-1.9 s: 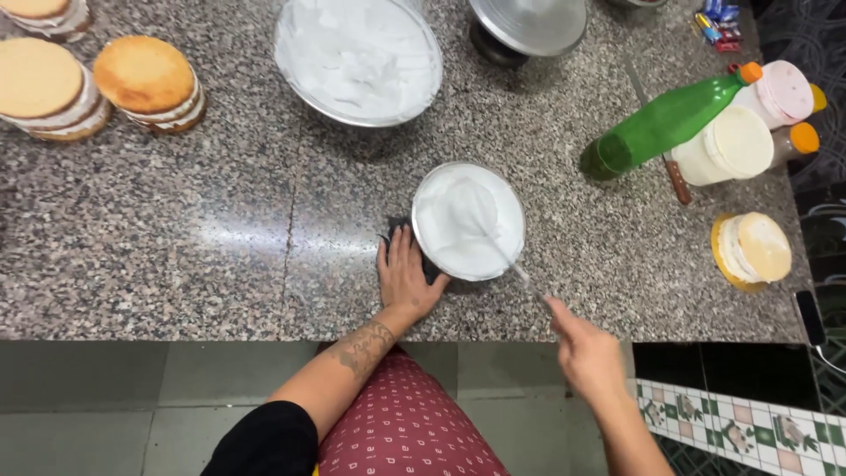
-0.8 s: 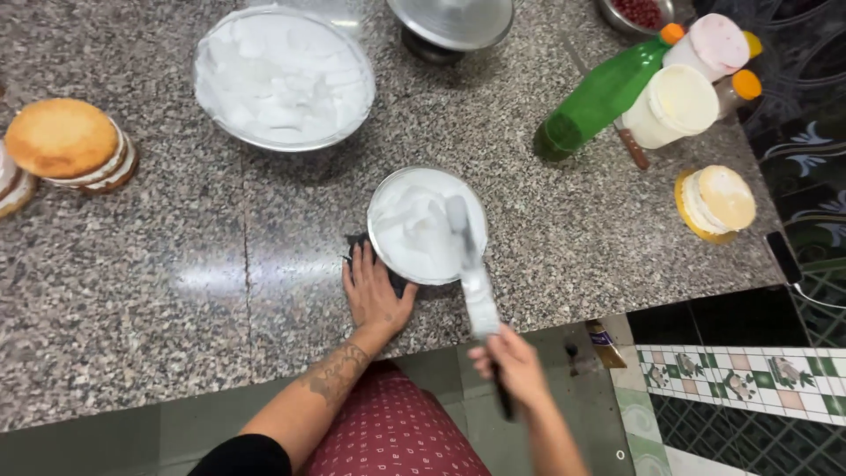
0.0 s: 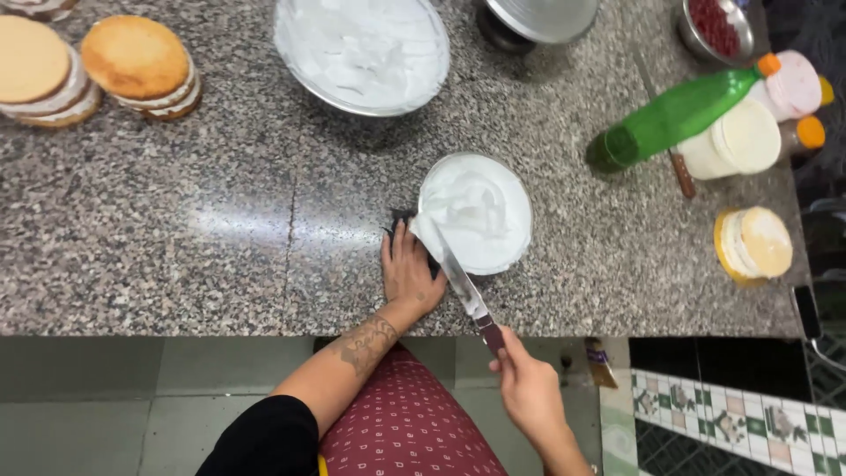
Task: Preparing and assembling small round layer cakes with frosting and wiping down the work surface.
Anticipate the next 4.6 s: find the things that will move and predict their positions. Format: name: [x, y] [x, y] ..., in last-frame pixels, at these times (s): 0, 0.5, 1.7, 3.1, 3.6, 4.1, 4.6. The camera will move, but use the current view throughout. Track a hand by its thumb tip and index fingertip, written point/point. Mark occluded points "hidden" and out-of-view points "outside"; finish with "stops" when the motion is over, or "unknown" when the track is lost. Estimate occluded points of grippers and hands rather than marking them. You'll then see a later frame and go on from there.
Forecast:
long metal icing spatula with dark handle: [463, 288] [491, 330] [501, 320] [544, 308] [644, 377] [509, 322] [497, 357]
right hand: [503, 353]/[499, 324] [506, 407]/[502, 359] [540, 365]/[537, 350] [599, 372]/[587, 329] [554, 390]/[553, 392] [528, 390]/[526, 353] [513, 406]/[501, 402]

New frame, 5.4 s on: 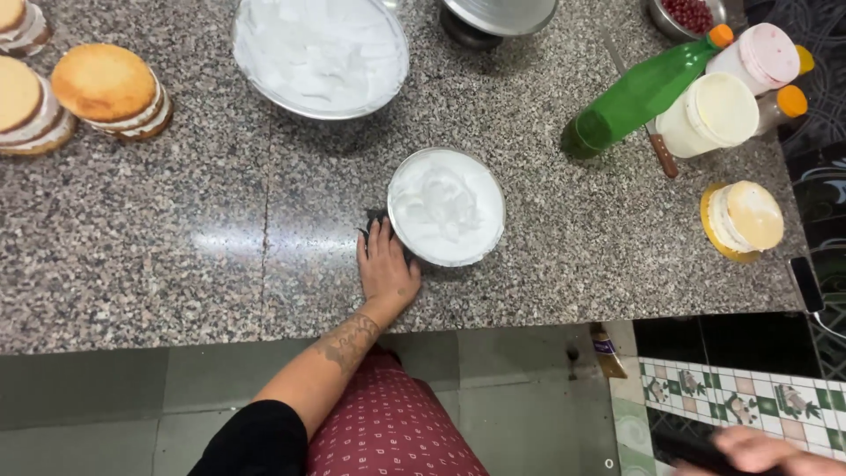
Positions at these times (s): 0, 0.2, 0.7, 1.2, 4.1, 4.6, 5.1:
long metal icing spatula with dark handle: [701, 456] [492, 324] [547, 299] [543, 342] hidden [387, 352] [269, 353]
dark checked wiping cloth: [383, 230] [385, 228] [308, 259] [378, 245] outside outside outside
left hand: [415, 265]/[395, 232] [417, 265]/[395, 230] [335, 295]/[298, 253] [381, 266]/[380, 240] outside unknown
right hand: [665, 444]/[652, 423] [497, 380]/[505, 361] [515, 386]/[522, 363] [517, 414]/[511, 409] unknown

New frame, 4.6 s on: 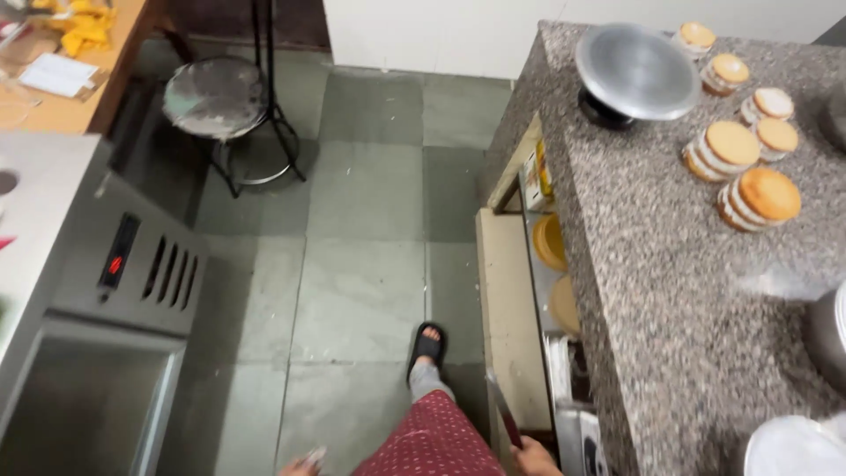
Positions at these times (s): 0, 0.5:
long metal icing spatula with dark handle: [501, 407] [496, 297]
dark checked wiping cloth: [301, 386] [311, 277]
right hand: [508, 446]/[507, 446] [494, 317]/[500, 321]

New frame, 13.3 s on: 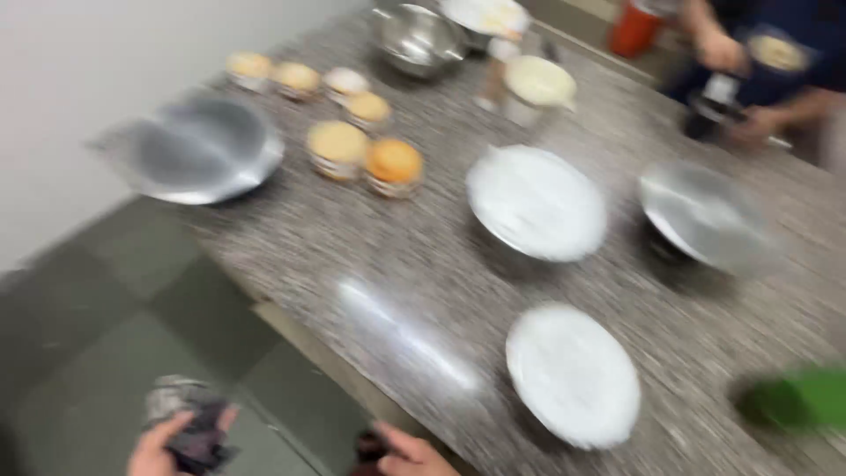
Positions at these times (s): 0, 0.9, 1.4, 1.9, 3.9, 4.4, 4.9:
long metal icing spatula with dark handle: [369, 447] [333, 247] [371, 312] [397, 257] [90, 220] [113, 196] [140, 165]
dark checked wiping cloth: hidden [187, 136] hidden hidden [86, 193] [67, 145] [193, 172]
right hand: [400, 443]/[401, 412] [275, 283]/[310, 280] [309, 328]/[335, 334] [356, 280]/[368, 275] [77, 245]/[97, 221] unknown

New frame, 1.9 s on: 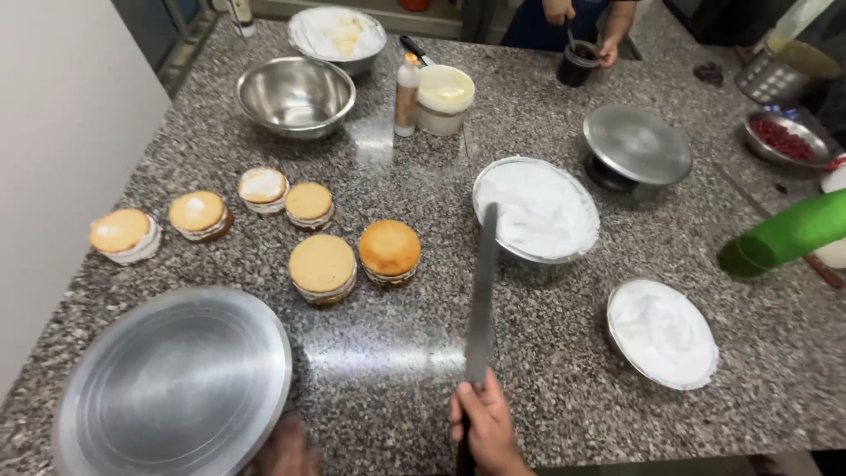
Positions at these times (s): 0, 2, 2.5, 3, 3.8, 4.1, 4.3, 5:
long metal icing spatula with dark handle: [478, 331] outside outside [110, 472] [277, 365] [262, 358] [276, 346] [440, 319]
dark checked wiping cloth: hidden outside outside [88, 387] [121, 345] [137, 348] [133, 351] [71, 436]
right hand: [463, 382]/[462, 366] outside unknown

